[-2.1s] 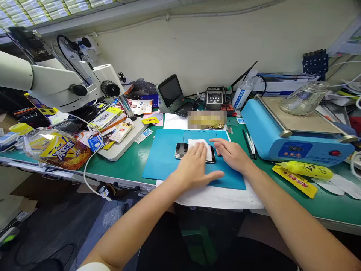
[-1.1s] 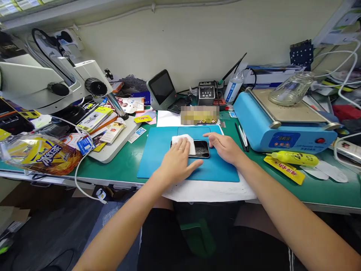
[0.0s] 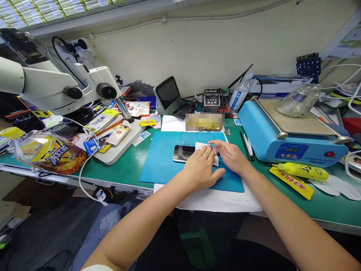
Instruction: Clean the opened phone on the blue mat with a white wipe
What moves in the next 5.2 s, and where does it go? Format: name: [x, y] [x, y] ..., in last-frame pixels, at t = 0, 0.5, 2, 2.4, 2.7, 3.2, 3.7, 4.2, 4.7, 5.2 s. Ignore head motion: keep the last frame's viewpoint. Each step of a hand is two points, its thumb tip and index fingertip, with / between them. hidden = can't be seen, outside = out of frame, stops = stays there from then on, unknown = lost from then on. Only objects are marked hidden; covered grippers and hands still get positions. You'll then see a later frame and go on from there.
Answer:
white wipe: [207, 151] [204, 151] [201, 158] [203, 156] [180, 149] [197, 158] [204, 159] [198, 158] [208, 159] [201, 156]
left hand: [224, 169]/[214, 150] [220, 174]/[210, 151] [223, 187]/[207, 156] [228, 183]/[211, 154] [200, 168]/[186, 148] [218, 187]/[202, 157] [225, 191]/[209, 158] [218, 187]/[204, 156] [236, 192]/[218, 159] [226, 181]/[207, 153]

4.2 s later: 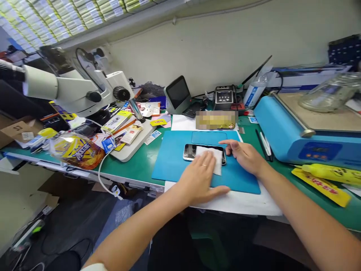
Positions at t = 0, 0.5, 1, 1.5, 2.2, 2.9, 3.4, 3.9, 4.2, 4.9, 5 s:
white wipe: [210, 157] [221, 159] [214, 155] [200, 151] [214, 152] [201, 154] [212, 163] [171, 148] [172, 151] [159, 147] [159, 147]
clear glass screen protector: [209, 138] [209, 138] [209, 138] [209, 138] [209, 138] [209, 138] [209, 138] [209, 138] [209, 138] [237, 168] [237, 169]
left hand: [232, 189]/[216, 156] [252, 194]/[232, 160] [241, 183]/[220, 153] [228, 175]/[208, 149] [235, 176]/[220, 152] [217, 174]/[207, 154] [219, 179]/[219, 172] [168, 152]/[171, 150] [171, 152]/[174, 148] [238, 215]/[235, 156] [224, 198]/[225, 153]
right hand: [232, 140]/[218, 146] [232, 140]/[218, 146] [231, 141]/[218, 149] [229, 141]/[217, 147] [231, 140]/[218, 146] [231, 141]/[217, 147] [225, 142]/[219, 144] [219, 144]/[216, 129] [219, 142]/[218, 133] [222, 170]/[209, 165] [241, 166]/[220, 156]

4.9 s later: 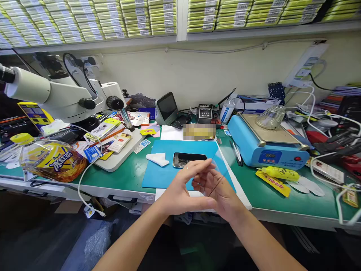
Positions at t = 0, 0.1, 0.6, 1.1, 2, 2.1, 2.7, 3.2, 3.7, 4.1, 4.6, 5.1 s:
white wipe: [158, 159] [158, 159] [158, 159] [158, 159] [158, 159] [158, 159] [158, 159] [158, 159] [166, 157] [182, 157] [210, 163] [203, 160]
clear glass screen protector: [217, 170] [218, 172] [192, 160] [191, 160] [191, 160] [191, 161] [191, 160] [192, 160] [195, 160] stops
left hand: [220, 204]/[216, 159] [209, 194]/[209, 157] [183, 169]/[190, 150] [179, 168]/[181, 152] [180, 168]/[182, 153] [180, 168]/[182, 153] [180, 167]/[182, 153] [181, 168]/[182, 154] [160, 160]/[159, 161] [174, 157]/[174, 160] [202, 160]/[202, 165] [194, 157]/[194, 161]
right hand: [207, 172]/[197, 169] [220, 168]/[204, 161] [204, 168]/[200, 150] [203, 167]/[199, 154] [204, 169]/[200, 155] [204, 169]/[200, 155] [204, 169]/[200, 155] [204, 170]/[200, 154] [218, 152]/[206, 149] [218, 152]/[205, 150] [218, 153]/[205, 151] [218, 153]/[205, 148]

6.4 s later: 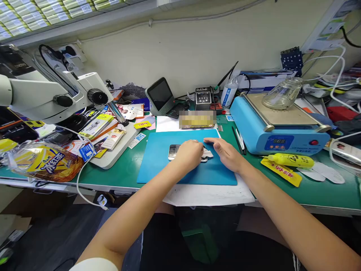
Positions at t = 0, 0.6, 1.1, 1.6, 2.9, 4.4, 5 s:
white wipe: [206, 154] [208, 152] [205, 152] [189, 165] [185, 151] [172, 156] [177, 150]
left hand: [199, 149]/[199, 153] [199, 148]/[200, 151] [198, 149]/[198, 152] [183, 160]/[184, 164] [178, 149]/[179, 152] [167, 155]/[167, 158] [170, 149]/[171, 153]

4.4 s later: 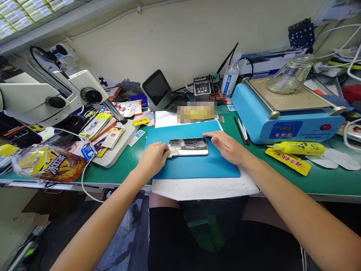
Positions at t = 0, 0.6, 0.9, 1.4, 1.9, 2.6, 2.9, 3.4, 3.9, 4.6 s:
white wipe: [173, 151] [178, 144] [195, 147] [202, 149] [203, 147] [207, 142] [202, 148] [203, 148] [204, 142] [204, 149]
left hand: [168, 150]/[168, 153] [171, 144]/[171, 147] [190, 145]/[189, 148] [195, 146]/[195, 150] [196, 144]/[195, 148] [199, 140]/[199, 142] [194, 144]/[194, 146] [195, 145]/[195, 147] [197, 140]/[196, 143] [198, 145]/[197, 148]

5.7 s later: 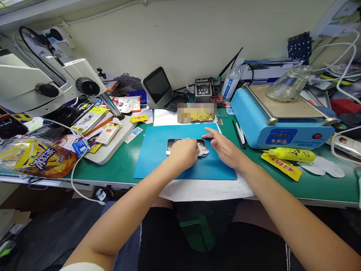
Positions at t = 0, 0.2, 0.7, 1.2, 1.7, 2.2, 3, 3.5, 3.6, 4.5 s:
white wipe: [202, 151] [210, 139] [178, 151] [187, 136] [197, 146] [192, 152] [175, 144] [209, 146] [207, 139] [209, 145]
left hand: [197, 147]/[196, 150] [204, 138]/[203, 140] [171, 149]/[171, 152] [180, 135]/[180, 138] [190, 145]/[189, 148] [186, 151]/[186, 154] [168, 144]/[169, 147] [203, 144]/[201, 146] [199, 138]/[198, 141] [201, 143]/[201, 145]

